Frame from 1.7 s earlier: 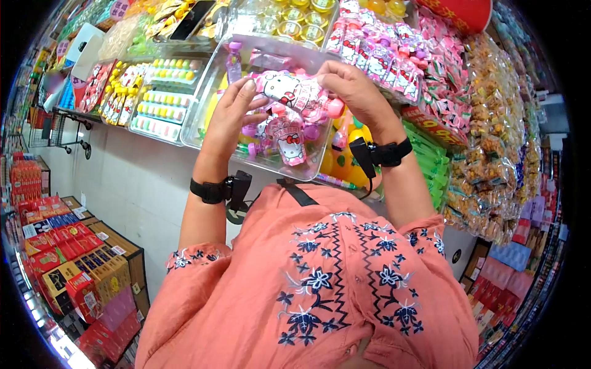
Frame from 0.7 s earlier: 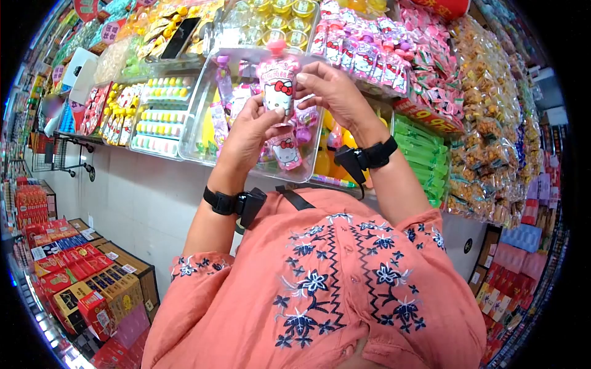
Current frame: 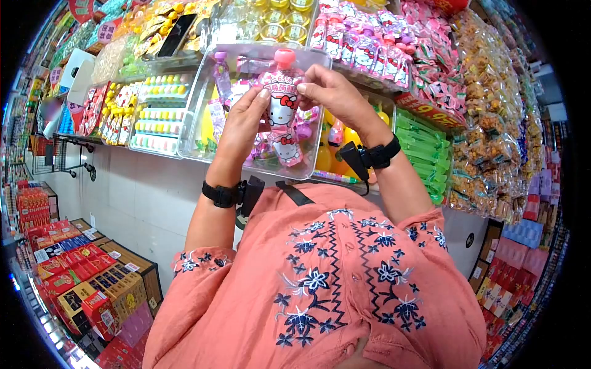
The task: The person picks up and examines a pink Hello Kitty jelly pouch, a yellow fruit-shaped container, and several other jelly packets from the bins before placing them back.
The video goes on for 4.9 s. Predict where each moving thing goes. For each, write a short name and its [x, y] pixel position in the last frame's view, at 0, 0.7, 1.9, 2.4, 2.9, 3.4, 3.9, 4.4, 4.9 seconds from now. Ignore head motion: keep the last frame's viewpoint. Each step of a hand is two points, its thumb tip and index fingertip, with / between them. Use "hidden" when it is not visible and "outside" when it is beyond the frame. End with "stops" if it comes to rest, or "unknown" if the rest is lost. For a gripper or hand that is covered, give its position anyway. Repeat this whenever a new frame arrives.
pink Hello Kitty jelly pouch: [282, 94] [294, 83] [412, 13] [400, 14] [400, 16] [399, 18] [396, 20] [377, 20] [377, 20]
left hand: [265, 92]/[275, 95] [276, 80]/[283, 83] [388, 4]/[383, 3] [382, 3]/[379, 6] [386, 14]/[377, 4] [381, 18]/[373, 3] [384, 19]/[370, 3] [385, 22]/[372, 6] outside
right hand: [299, 86]/[301, 87] [305, 89]/[307, 94] [415, 31]/[412, 30] [398, 26]/[405, 28] [399, 29]/[404, 29] [401, 32]/[404, 32] [425, 42]/[426, 37] [418, 46]/[418, 41] [414, 51]/[411, 43]

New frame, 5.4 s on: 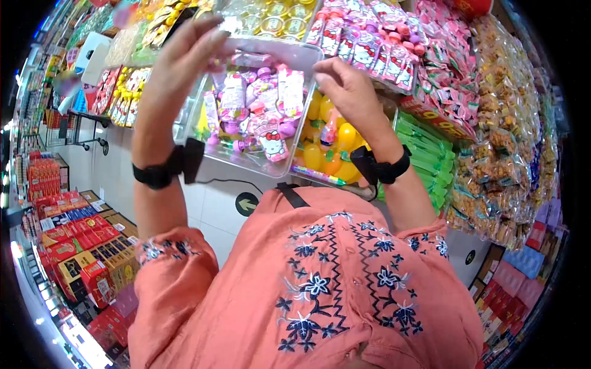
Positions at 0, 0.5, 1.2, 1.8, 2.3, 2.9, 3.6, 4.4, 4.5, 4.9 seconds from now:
purple Hello Kitty jelly pouch: hidden hidden [261, 97] [265, 95] [262, 93] [275, 77] [277, 77] [275, 79] [280, 76] [286, 75]
left hand: [217, 33]/[224, 21] [239, 115]/[242, 109] [247, 111]/[251, 105] [266, 113]/[273, 104] [252, 91]/[269, 96] [270, 101]/[269, 80] [246, 86]/[268, 80] [234, 74]/[264, 72] [245, 78]/[263, 69] [265, 85]/[267, 62]
right hand: [321, 76]/[317, 68] [272, 133]/[275, 122] [271, 122]/[273, 117] [284, 51]/[272, 56] [296, 53]/[287, 55] [295, 59]/[295, 67] [314, 50]/[312, 58] [317, 54]/[312, 51] [318, 56]/[312, 49] [323, 60]/[319, 48]

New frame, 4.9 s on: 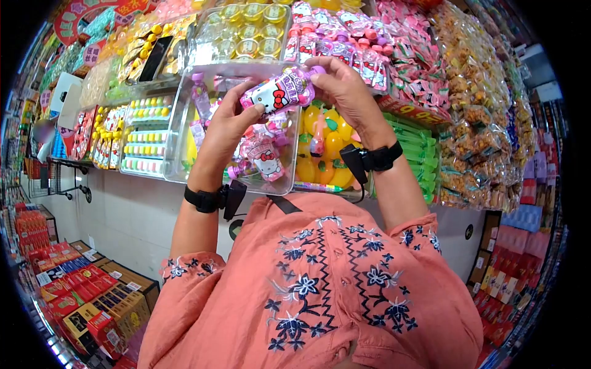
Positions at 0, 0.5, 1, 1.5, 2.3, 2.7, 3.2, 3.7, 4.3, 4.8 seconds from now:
purple Hello Kitty jelly pouch: [280, 93] [311, 102] [306, 106] [303, 102] [349, 45] [356, 28] [350, 13] [347, 18] stops
left hand: [262, 106]/[258, 84] [285, 100]/[291, 104] [287, 93]/[288, 98] [282, 88]/[284, 94] [334, 55]/[333, 52] [336, 26]/[333, 22] [340, 3]/outside [338, 9]/[331, 4] [338, 8]/[335, 5] outside
right hand: [314, 75]/[307, 64] [324, 68]/[315, 57] [317, 68]/[310, 67] [323, 79]/[322, 89] [382, 41]/[372, 40] [382, 30]/[378, 38] [361, 22]/[366, 30] [359, 30]/[364, 32] [356, 30]/[361, 33] [387, 34]/[385, 35]

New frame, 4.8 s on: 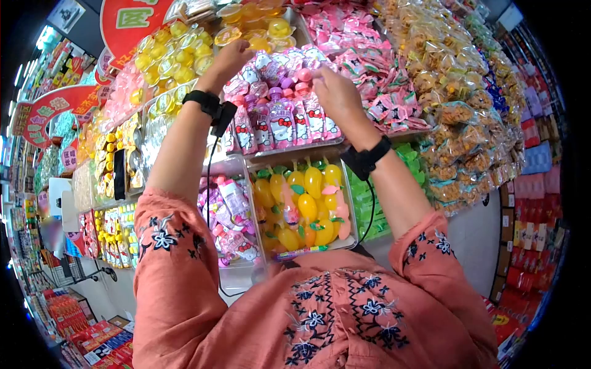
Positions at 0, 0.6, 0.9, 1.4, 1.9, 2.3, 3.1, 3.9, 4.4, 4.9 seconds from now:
pink Hello Kitty jelly pouch: [240, 245] [240, 245] [240, 245] [240, 245] [240, 245] [241, 248] [209, 244] [212, 240] [218, 234] [224, 237]
left hand: [255, 51]/[249, 49] [137, 215]/[132, 173] [144, 261]/[148, 245] [182, 254]/[179, 245] [183, 253]/[184, 245] [184, 254]/[186, 246] [229, 268]/[193, 235] [199, 264]/[208, 246] [208, 263]/[215, 245] [203, 249]/[215, 240]
right hand: [315, 78]/[315, 78] [276, 182]/[274, 181] [248, 215]/[246, 211] [223, 250]/[222, 242] [215, 238]/[212, 226] [217, 242]/[211, 231] [189, 236]/[200, 230] [208, 238]/[212, 234] [212, 231]/[214, 227] [213, 230]/[224, 232]

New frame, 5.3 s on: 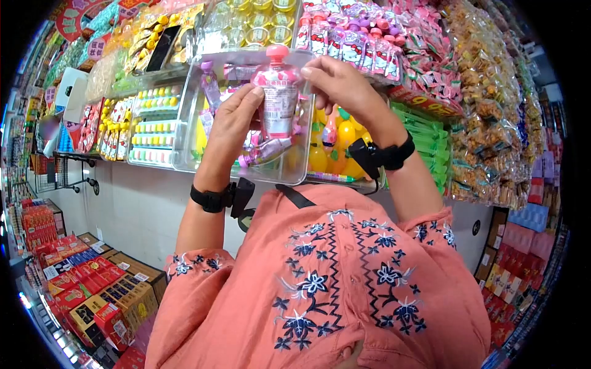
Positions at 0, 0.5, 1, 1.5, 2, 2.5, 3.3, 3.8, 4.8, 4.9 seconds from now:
pink Hello Kitty jelly pouch: [278, 95] [308, 83] [322, 72] [345, 63] [353, 50] [367, 49] [359, 29] [349, 11] [350, 5] [351, 5]
left hand: [259, 90]/[270, 95] [296, 95]/[290, 73] [291, 76]/[293, 76] [316, 67]/[313, 67] [328, 53]/[323, 52] [350, 61]/[342, 67] [334, 21]/[328, 29] outside outside outside
right hand: [304, 71]/[305, 79] [315, 63]/[298, 68] [351, 58]/[341, 53] [370, 55]/[365, 51] [378, 47]/[372, 41] [386, 30]/[378, 24] [386, 27]/[380, 32] [370, 27]/[368, 32] [362, 14]/[367, 16] [362, 15]/[366, 17]

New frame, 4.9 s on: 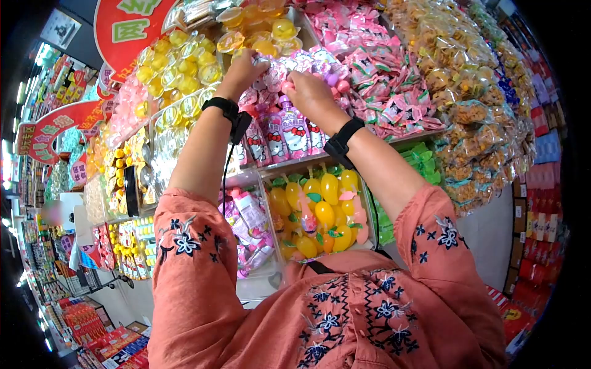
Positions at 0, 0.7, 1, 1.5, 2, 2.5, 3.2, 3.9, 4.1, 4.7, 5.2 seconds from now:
pink Hello Kitty jelly pouch: [273, 74] [269, 87] [269, 87] [269, 87] [269, 87] [269, 87] [269, 87] [269, 87] [269, 87] [269, 87] hidden
purple Hello Kitty jelly pouch: [213, 238] [213, 238] [213, 238] [213, 238] [216, 245] [202, 261] [233, 241] [241, 234] [249, 230] [240, 182] [244, 90]
left hand: [268, 64]/[254, 52] [166, 160]/[170, 136] [160, 226]/[166, 216] [206, 232]/[197, 224] [216, 235]/[205, 227] [202, 279]/[184, 278] [223, 266]/[226, 249] [223, 258]/[231, 240] [226, 254]/[236, 238] [198, 181]/[207, 170] [219, 69]/[225, 70]
right hand: [287, 87]/[293, 84] [300, 179]/[296, 171] [278, 221]/[274, 213] [259, 244]/[255, 235] [256, 249]/[254, 242] [225, 235]/[210, 243] [233, 234]/[228, 218] [250, 212]/[245, 200] [262, 198]/[254, 192] [277, 191]/[277, 184] [259, 112]/[276, 104]

